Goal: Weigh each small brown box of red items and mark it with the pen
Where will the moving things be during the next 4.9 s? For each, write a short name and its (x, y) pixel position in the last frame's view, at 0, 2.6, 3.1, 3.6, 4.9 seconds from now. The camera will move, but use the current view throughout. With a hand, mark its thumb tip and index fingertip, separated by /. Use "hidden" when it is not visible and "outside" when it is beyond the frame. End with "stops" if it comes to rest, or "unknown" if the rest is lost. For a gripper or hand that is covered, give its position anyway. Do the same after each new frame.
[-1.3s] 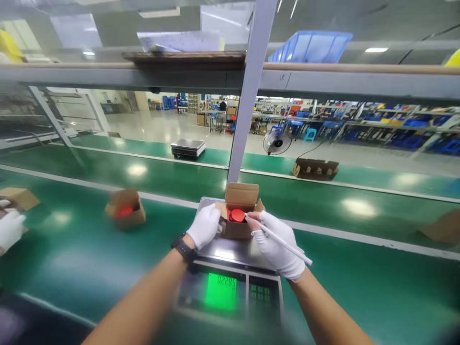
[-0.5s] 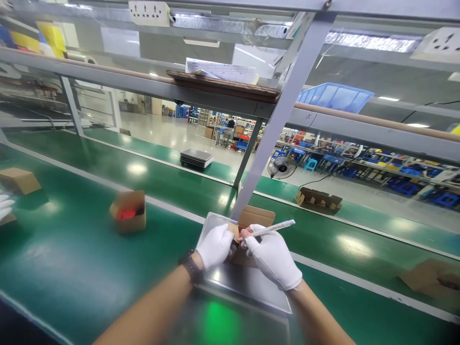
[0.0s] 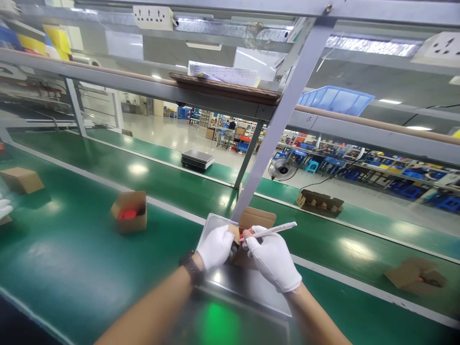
white pen: (269, 231) hidden hidden hidden (304, 240)
small brown box of red items: (415, 277) (327, 244) (314, 234) (252, 245) (251, 244)
right hand: (246, 231)/(248, 245) (344, 253)/(346, 257) (337, 236)/(331, 244) (313, 262)/(301, 263) (276, 230)/(272, 239)

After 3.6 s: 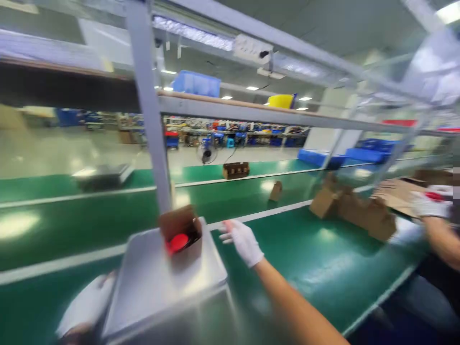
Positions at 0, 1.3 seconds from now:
left hand: (121, 267)/(115, 279) (157, 232)/(161, 248)
right hand: (227, 221)/(223, 226) (177, 219)/(181, 228)

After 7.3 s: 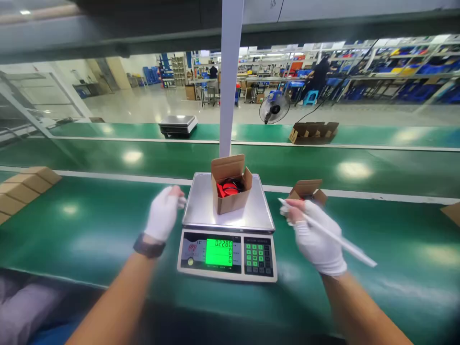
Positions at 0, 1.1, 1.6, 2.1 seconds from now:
white pen: (327, 233) (236, 169) stops
left hand: (178, 187)/(182, 197) (208, 176)/(212, 189) stops
right hand: (291, 208)/(286, 202) (217, 176)/(220, 187) stops

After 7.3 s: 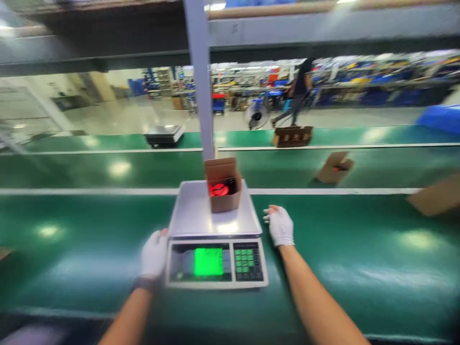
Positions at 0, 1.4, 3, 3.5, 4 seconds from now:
small brown box of red items: (224, 188) (222, 187) hidden hidden (89, 202)
small brown box of red items: (335, 169) (335, 169) (256, 169) (271, 166) (226, 197)
left hand: (171, 228)/(171, 235) (202, 182)/(208, 192) unknown
right hand: (269, 205)/(268, 206) (206, 177)/(213, 188) (267, 165)/(272, 167) (285, 161)/(280, 166) (269, 197)/(268, 198)

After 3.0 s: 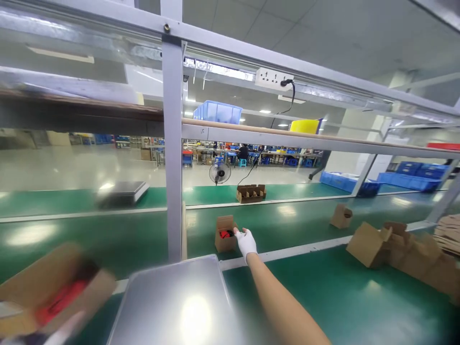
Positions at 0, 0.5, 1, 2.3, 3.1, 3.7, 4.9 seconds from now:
small brown box of red items: (226, 235) (241, 235) (195, 289) (185, 282) (186, 284) (187, 283) hidden
right hand: (236, 229)/(241, 230) (252, 229)/(249, 234) (247, 284)/(244, 280) (160, 292)/(168, 312) (155, 294)/(163, 315) (156, 294)/(165, 314) (263, 315)/(256, 312)

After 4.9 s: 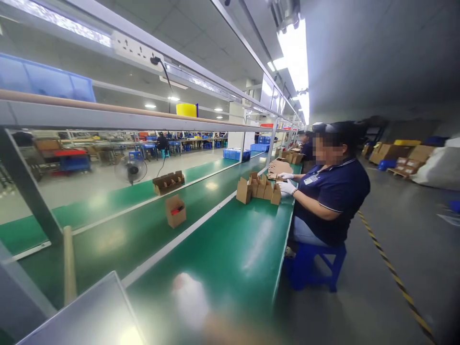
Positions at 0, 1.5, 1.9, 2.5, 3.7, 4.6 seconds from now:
white pen: hidden hidden hidden (193, 273) outside outside
small brown box of red items: (175, 211) (121, 251) outside outside outside outside
right hand: (179, 287)/(173, 289) (143, 230)/(147, 236) unknown

